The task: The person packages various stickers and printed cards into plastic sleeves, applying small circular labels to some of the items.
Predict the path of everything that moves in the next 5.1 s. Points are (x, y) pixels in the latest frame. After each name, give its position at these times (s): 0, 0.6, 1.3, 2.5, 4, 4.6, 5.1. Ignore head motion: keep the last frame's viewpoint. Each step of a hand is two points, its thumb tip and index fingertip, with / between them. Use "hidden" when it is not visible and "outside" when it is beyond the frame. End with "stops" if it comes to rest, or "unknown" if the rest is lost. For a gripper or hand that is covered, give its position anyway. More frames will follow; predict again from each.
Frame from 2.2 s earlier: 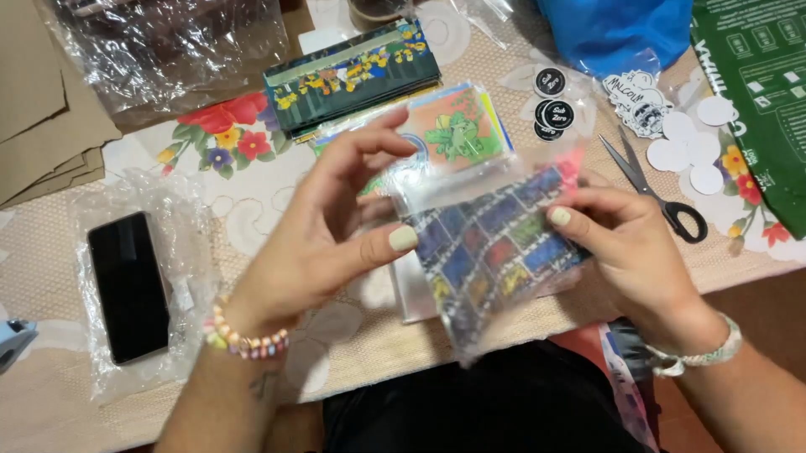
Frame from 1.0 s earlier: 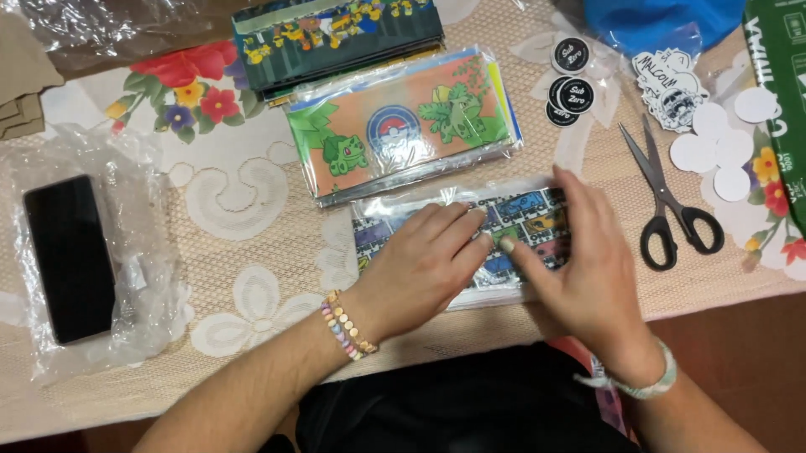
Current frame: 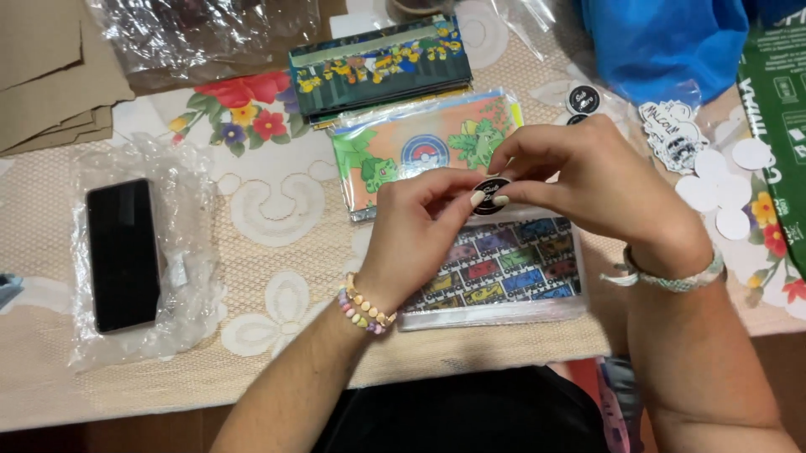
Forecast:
round black Sub Zero sticker: (490, 195) (461, 182) (460, 169) (455, 168) (466, 172) (541, 173) (590, 173)
left hand: (478, 195)/(485, 177) (460, 191)/(458, 172) (460, 188)/(457, 160) (457, 189)/(454, 152) (451, 176)/(454, 168) (476, 232)/(480, 234) (470, 306)/(490, 270)
right hand: (501, 197)/(496, 177) (578, 111)/(586, 82) (471, 161)/(473, 146) (471, 169)/(464, 160) (480, 169)/(529, 102) (742, 208)/(801, 173) (550, 241)/(598, 190)

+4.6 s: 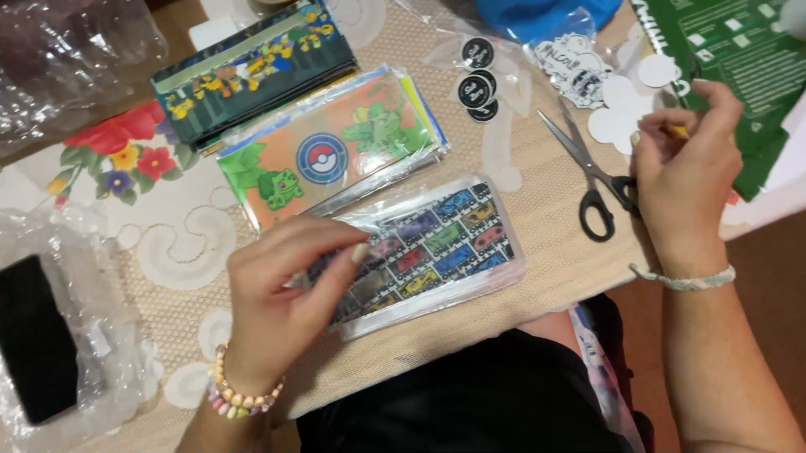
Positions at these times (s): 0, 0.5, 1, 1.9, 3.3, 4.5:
round black Sub Zero sticker: (428, 159) (484, 144) (515, 119) (532, 117) (465, 221) (458, 237)
left hand: (362, 243)/(366, 243) (401, 307)/(414, 265) (404, 305)/(415, 271) (300, 274)/(287, 241) (408, 278)/(414, 273) (419, 287)/(423, 267)
right hand: (651, 137)/(693, 90) (469, 219)/(500, 155) (476, 220)/(531, 141) (486, 226)/(545, 135) (510, 213)/(487, 215) (460, 244)/(511, 201)

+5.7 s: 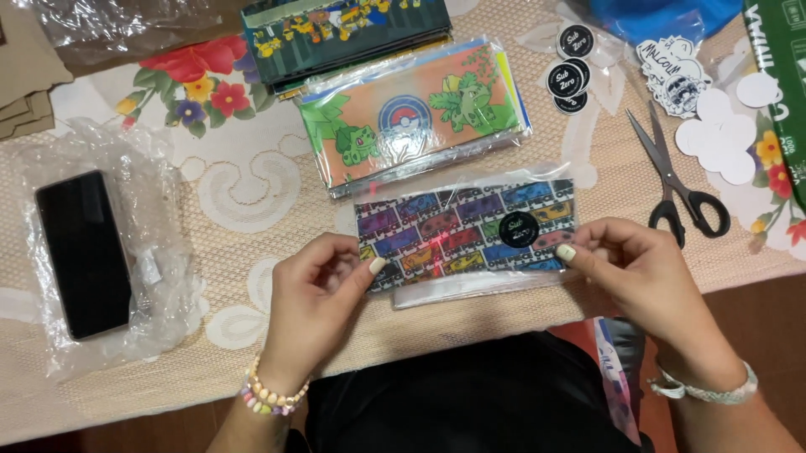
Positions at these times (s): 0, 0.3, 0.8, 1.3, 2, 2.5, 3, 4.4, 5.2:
One Piece printed card in clear sleeve: (466, 230) (473, 210) (471, 194) (465, 193) (473, 157) (414, 193) (448, 246) (455, 226) (413, 125)
round black Sub Zero sticker: (518, 229) (536, 214) (536, 203) (530, 202) (543, 182) hidden hidden hidden hidden
left hand: (377, 267)/(366, 254) (348, 230)/(339, 202) (333, 220)/(322, 195) (329, 215)/(318, 189) (303, 227)/(358, 182) (435, 245)/(456, 196) (294, 234)/(280, 177) (335, 259)/(327, 240) (319, 154)/(311, 140)
right hand: (565, 253)/(565, 258) (583, 238)/(582, 223) (580, 223)/(584, 213) (578, 224)/(580, 215) (554, 182)/(540, 164) (643, 342)/(489, 235) (534, 252)/(523, 229) (556, 231)/(557, 207) (501, 114)/(499, 83)

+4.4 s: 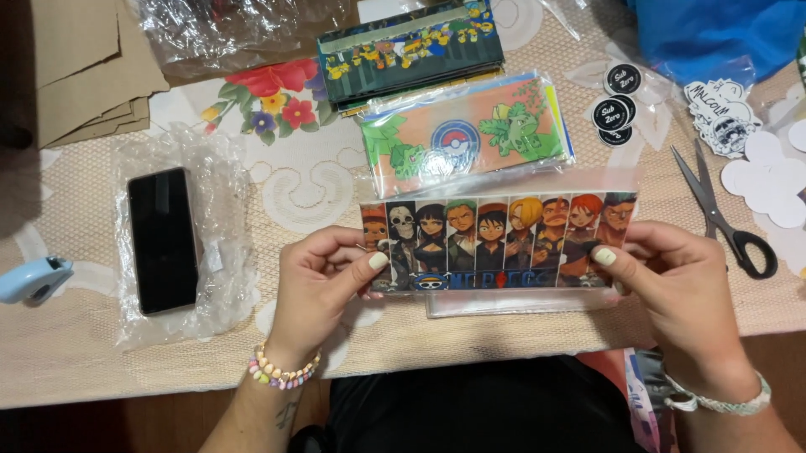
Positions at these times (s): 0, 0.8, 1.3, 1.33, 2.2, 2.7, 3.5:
One Piece printed card in clear sleeve: (496, 243) (464, 146) (460, 141) stops
clear plastic sleeve: hidden hidden hidden hidden (505, 255) (521, 252) (354, 270)
left hand: (382, 263)/(376, 244) (376, 166)/(370, 153) (386, 163)/(347, 100) (383, 160)/(349, 101) (472, 309)/(488, 294) (572, 275)/(564, 260) (276, 247)/(282, 247)
right hand: (595, 256)/(597, 233) (550, 141)/(549, 113) (538, 128)/(572, 76) (546, 122)/(581, 69) (567, 256)/(574, 208) (581, 260)/(614, 215) (427, 291)/(425, 284)

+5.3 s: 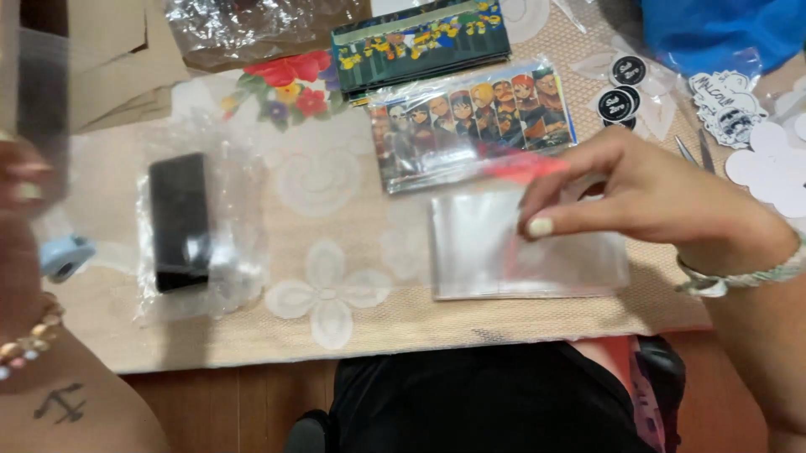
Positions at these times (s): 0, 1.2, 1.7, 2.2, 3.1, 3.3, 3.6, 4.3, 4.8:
clear plastic sleeve: (283, 201) (436, 168) (270, 285) (102, 297) (387, 248) stops
Simpsons printed card: (421, 44) (421, 44) (421, 44) (405, 43) (427, 36) (491, 82) (510, 85) (702, 263) (672, 284)
left hand: outside (231, 158)/(230, 150) (36, 291)/(69, 300) (50, 233)/(36, 203) (527, 237)/(535, 236) (522, 239)/(532, 234) (515, 247)/(530, 236) (519, 233)/(520, 226) (511, 220)/(512, 213)
right hand: (536, 233)/(517, 230) (664, 137)/(643, 136) (496, 200)/(487, 162) (436, 16)/(451, 0) (520, 5)/(520, 11) (578, 49)/(588, 46) (555, 104)/(573, 80) (761, 331)/(769, 317) (748, 351)/(744, 349)

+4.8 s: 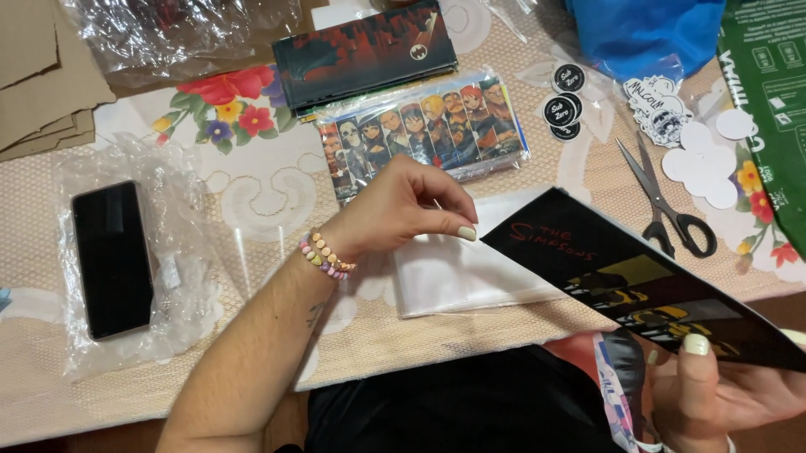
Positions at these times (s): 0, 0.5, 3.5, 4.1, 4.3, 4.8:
clear plastic sleeve: (353, 267) (347, 267) (603, 150) (511, 202) (477, 198) (457, 240)
Simpsons printed card: (630, 279) (628, 285) (568, 180) (525, 236) (482, 214) (457, 244)
left hand: (476, 231)/(475, 224) (470, 230)/(471, 220) (510, 139)/(506, 94) (483, 215)/(484, 140) (375, 201)/(390, 135) (374, 255)/(365, 213)
right hand: (703, 339)/(699, 337) (588, 351)/(683, 347) unknown

